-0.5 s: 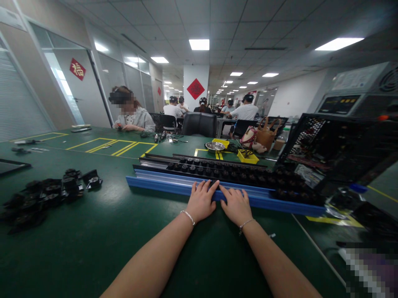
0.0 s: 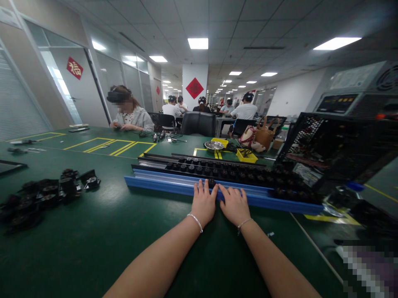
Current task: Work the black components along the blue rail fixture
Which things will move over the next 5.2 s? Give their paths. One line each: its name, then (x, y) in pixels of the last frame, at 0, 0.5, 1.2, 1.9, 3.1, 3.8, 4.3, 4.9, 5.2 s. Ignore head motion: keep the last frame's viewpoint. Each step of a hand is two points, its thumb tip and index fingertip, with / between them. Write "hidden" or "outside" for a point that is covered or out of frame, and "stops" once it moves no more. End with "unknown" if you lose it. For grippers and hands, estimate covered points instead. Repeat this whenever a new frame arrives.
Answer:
small black fan component: (211, 183) (209, 183) (207, 183) (204, 182) (200, 182) (196, 182) (195, 181) (193, 181) (191, 180)
left hand: (215, 201)/(217, 185) (212, 201)/(214, 185) (211, 200)/(212, 185) (208, 200)/(209, 183) (205, 198)/(205, 182) (202, 197)/(201, 182) (201, 196)/(199, 181) (199, 196)/(197, 181) (198, 195)/(196, 181)

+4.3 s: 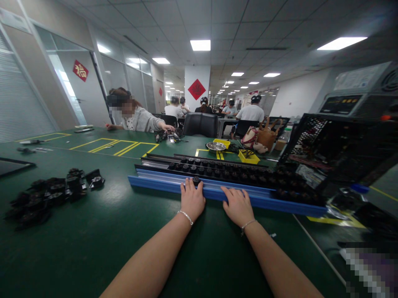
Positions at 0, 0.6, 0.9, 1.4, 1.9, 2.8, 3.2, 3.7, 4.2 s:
small black fan component: (197, 181) (195, 181) (193, 180) (191, 180) (190, 179) (188, 180) (186, 179) (184, 179) (182, 179)
left hand: (203, 196)/(201, 182) (201, 196)/(199, 181) (200, 195)/(198, 181) (198, 196)/(195, 182) (198, 196)/(195, 181) (195, 195)/(193, 181) (192, 194)/(191, 181) (189, 193)/(188, 181) (187, 192)/(186, 181)

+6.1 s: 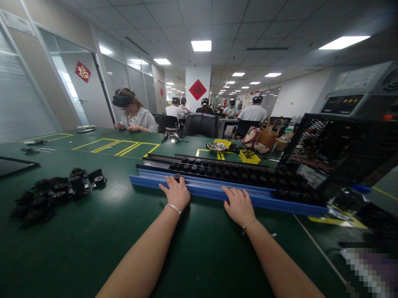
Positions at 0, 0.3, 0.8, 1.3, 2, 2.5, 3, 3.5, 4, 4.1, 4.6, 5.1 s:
small black fan component: (177, 177) (177, 177) (176, 177) (174, 177) (171, 178) (172, 177) (171, 177) (169, 177) stops
left hand: (182, 189)/(181, 180) (182, 189)/(181, 180) (180, 187)/(180, 179) (178, 187)/(177, 178) (176, 185)/(177, 178) (179, 181)/(180, 182) (177, 180)/(179, 180) (175, 180)/(178, 180) (176, 180)/(178, 179) (176, 180)/(177, 176) (172, 177)/(169, 174) (170, 176)/(167, 173)

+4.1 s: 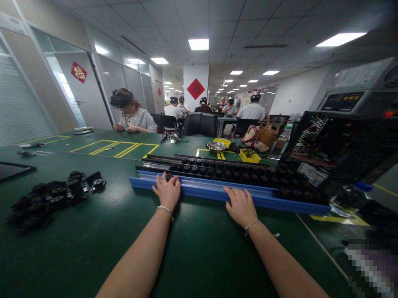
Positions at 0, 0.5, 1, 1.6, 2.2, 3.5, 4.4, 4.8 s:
small black fan component: (170, 177) (169, 178) (167, 177) (164, 176) (159, 176) (154, 176) (151, 175) (149, 175)
left hand: (177, 181)/(177, 177) (173, 178)/(169, 175) (170, 177)/(167, 174) (167, 177)/(165, 173) (163, 177)/(159, 173) (158, 175)/(153, 173) (156, 175)/(150, 174) (154, 175)/(148, 173)

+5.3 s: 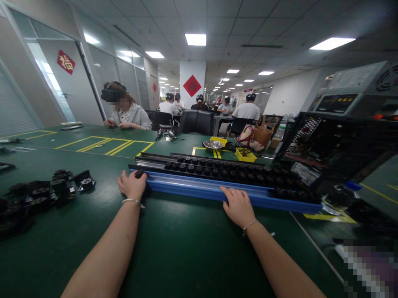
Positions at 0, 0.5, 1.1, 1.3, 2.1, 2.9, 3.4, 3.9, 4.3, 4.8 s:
small black fan component: (139, 175) (137, 174) (136, 174) (136, 174) (132, 174) (128, 173) (128, 173) (126, 172) stops
left hand: (145, 173)/(138, 172) (143, 173)/(136, 172) (142, 173)/(135, 172) (142, 173)/(134, 172) (139, 172)/(131, 171) (136, 172)/(128, 171) (135, 171)/(127, 171) (132, 171)/(125, 171) (133, 171)/(125, 170) (130, 171)/(121, 171)

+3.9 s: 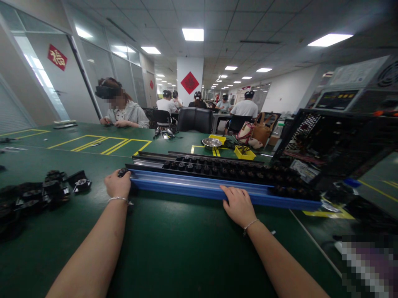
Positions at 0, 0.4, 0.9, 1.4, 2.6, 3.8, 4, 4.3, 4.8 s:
small black fan component: (123, 172) (122, 172) (119, 172) (113, 172) hidden (80, 190) stops
small black fan component: (279, 190) (279, 190) (279, 190) (279, 190) (274, 190) (269, 190) (268, 191) (268, 190) (265, 188)
left hand: (129, 171)/(122, 170) (130, 171)/(121, 170) (127, 171)/(118, 171) (117, 171)/(108, 169) unknown
right hand: (226, 199)/(221, 187) (226, 199)/(221, 187) (226, 199)/(221, 187) (226, 199)/(221, 188) (251, 189)/(254, 181) (263, 191)/(262, 189) (262, 191)/(261, 188) (261, 191)/(260, 188) (258, 190)/(256, 188)

